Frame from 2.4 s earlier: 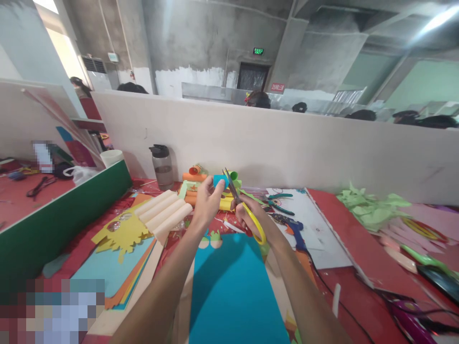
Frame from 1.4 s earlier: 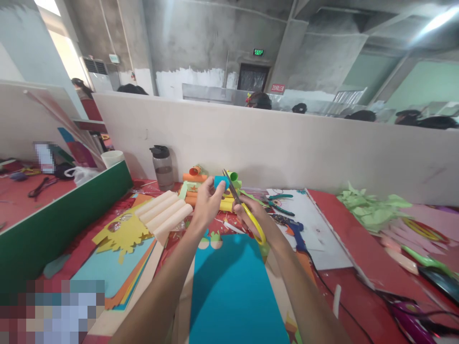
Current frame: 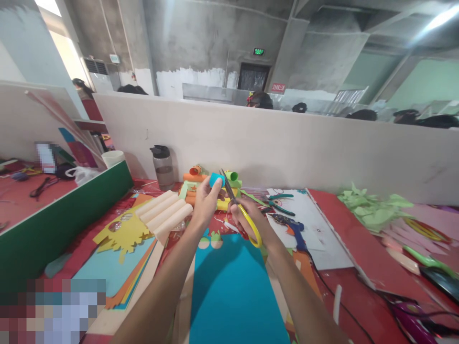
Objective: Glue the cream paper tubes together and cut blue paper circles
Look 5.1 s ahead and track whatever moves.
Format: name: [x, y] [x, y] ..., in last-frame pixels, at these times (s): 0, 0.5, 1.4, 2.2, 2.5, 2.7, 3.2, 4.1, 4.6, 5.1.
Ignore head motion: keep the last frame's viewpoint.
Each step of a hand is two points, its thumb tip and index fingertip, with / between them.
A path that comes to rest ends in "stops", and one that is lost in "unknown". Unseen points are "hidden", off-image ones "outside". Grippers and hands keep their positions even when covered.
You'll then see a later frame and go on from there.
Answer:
left hand: [224, 178]/[222, 186] [222, 178]/[220, 188] [224, 179]/[221, 189] [221, 181]/[220, 191] [221, 181]/[219, 189] [223, 182]/[220, 189] [221, 183]/[219, 190] [219, 180]/[218, 191] stops

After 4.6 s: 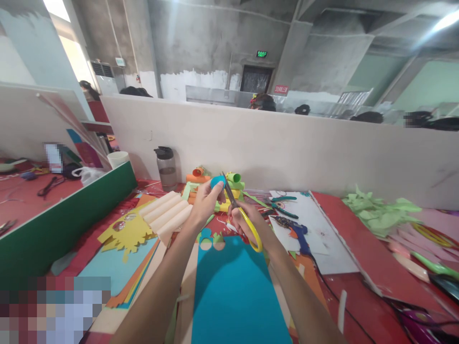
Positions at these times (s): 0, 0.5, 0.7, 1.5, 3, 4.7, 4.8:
yellow-handled scissors: [239, 208] [238, 208] [238, 208] [242, 210] [241, 210] [258, 255] [257, 257]
blue paper circle: [218, 182] [218, 182] [219, 182] [219, 187] [218, 187] [227, 231] [230, 230]
left hand: [224, 182]/[220, 196] [224, 182]/[222, 196] [224, 182]/[222, 195] [224, 187]/[219, 197] [224, 187]/[220, 198] [227, 230]/[223, 230] [230, 229]/[226, 225]
right hand: [232, 208]/[231, 217] [227, 210]/[231, 217] [227, 210]/[231, 216] [230, 212]/[236, 219] [231, 211]/[233, 218] [249, 246]/[248, 239] [236, 235]/[235, 229]

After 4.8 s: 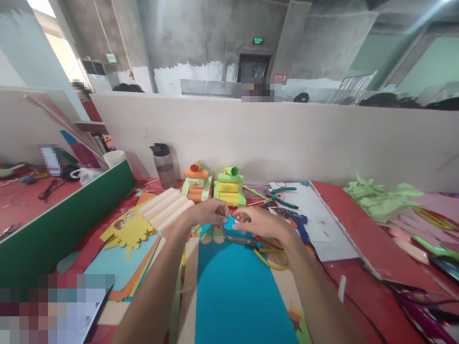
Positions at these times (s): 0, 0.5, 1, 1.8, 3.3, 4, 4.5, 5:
blue paper circle: [229, 223] [233, 217] [233, 216] [234, 208] [233, 207] [233, 216] [236, 236] hidden
blue paper circle: [206, 227] hidden hidden [230, 207] [231, 205] [216, 220] stops
right hand: [235, 228]/[234, 222] [236, 218]/[233, 215] [237, 215]/[237, 217] [235, 206]/[236, 209] [235, 208]/[236, 209] [235, 215]/[235, 214] [229, 246]/[228, 247] [241, 249]/[242, 251]

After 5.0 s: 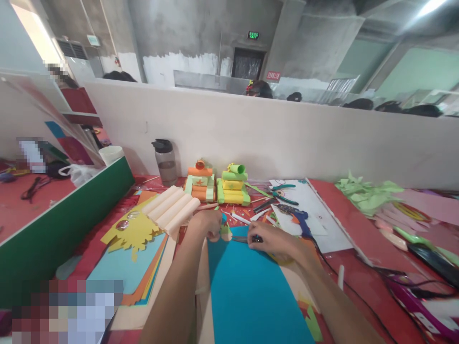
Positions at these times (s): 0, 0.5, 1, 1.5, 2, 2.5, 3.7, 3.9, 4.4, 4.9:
yellow-handled scissors: [261, 245] [260, 249] [260, 255] [263, 258] [262, 257] hidden [280, 244] stops
right hand: [249, 245]/[250, 247] [253, 246]/[255, 248] [263, 250]/[250, 246] [255, 259]/[255, 257] [258, 255]/[255, 256] [263, 240]/[264, 242] [226, 238]/[230, 236] [227, 238]/[230, 236] [227, 229]/[231, 230] [206, 220]/[202, 223]

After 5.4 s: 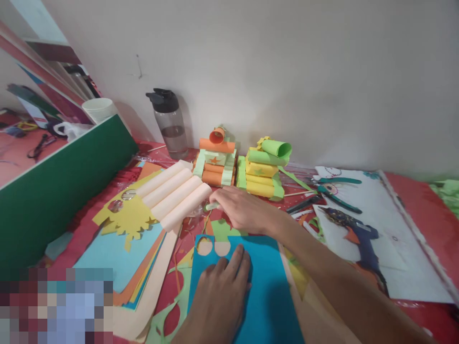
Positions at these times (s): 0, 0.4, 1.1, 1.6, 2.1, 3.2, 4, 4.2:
blue paper circle: hidden hidden hidden hidden hidden [234, 223] [244, 226] [242, 221]
joined cream paper tubes: [174, 194] [174, 194] [174, 194] [174, 194] [172, 193] [223, 190] [211, 207] [210, 206]
thin green paper stick: [212, 206] hidden hidden hidden hidden hidden [250, 233] [250, 233]
left hand: [243, 282]/[248, 258] [246, 281]/[249, 256] [245, 283]/[248, 257] [241, 273]/[248, 262] [247, 270]/[253, 259] [220, 222]/[223, 223] [255, 225]/[232, 221] [249, 218]/[228, 214]
right hand: [226, 209]/[212, 209] [224, 215]/[223, 214] [233, 220]/[231, 201] [234, 222]/[222, 213] [182, 214]/[171, 208] [227, 210]/[244, 177] [234, 223]/[234, 200] [235, 222]/[235, 200]

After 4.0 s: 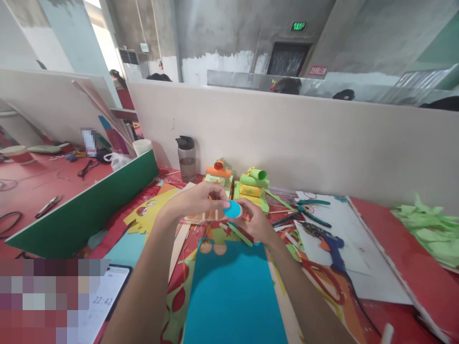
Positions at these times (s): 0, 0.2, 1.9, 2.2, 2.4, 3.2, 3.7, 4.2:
yellow-handled scissors: [300, 268] [300, 268] [300, 268] [300, 268] [300, 268] [278, 245] [255, 256] [252, 254]
blue paper circle: [232, 209] [232, 209] [218, 209] [226, 230] [232, 235] [237, 230] [230, 226] [231, 225]
joined cream paper tubes: [214, 209] [213, 209] hidden [182, 206] stops
left hand: [237, 205]/[226, 209] [235, 204]/[224, 207] [221, 210]/[220, 205] [230, 228]/[222, 231] [240, 238]/[230, 236] [238, 226]/[232, 230] [235, 222]/[227, 224] [234, 220]/[226, 224]

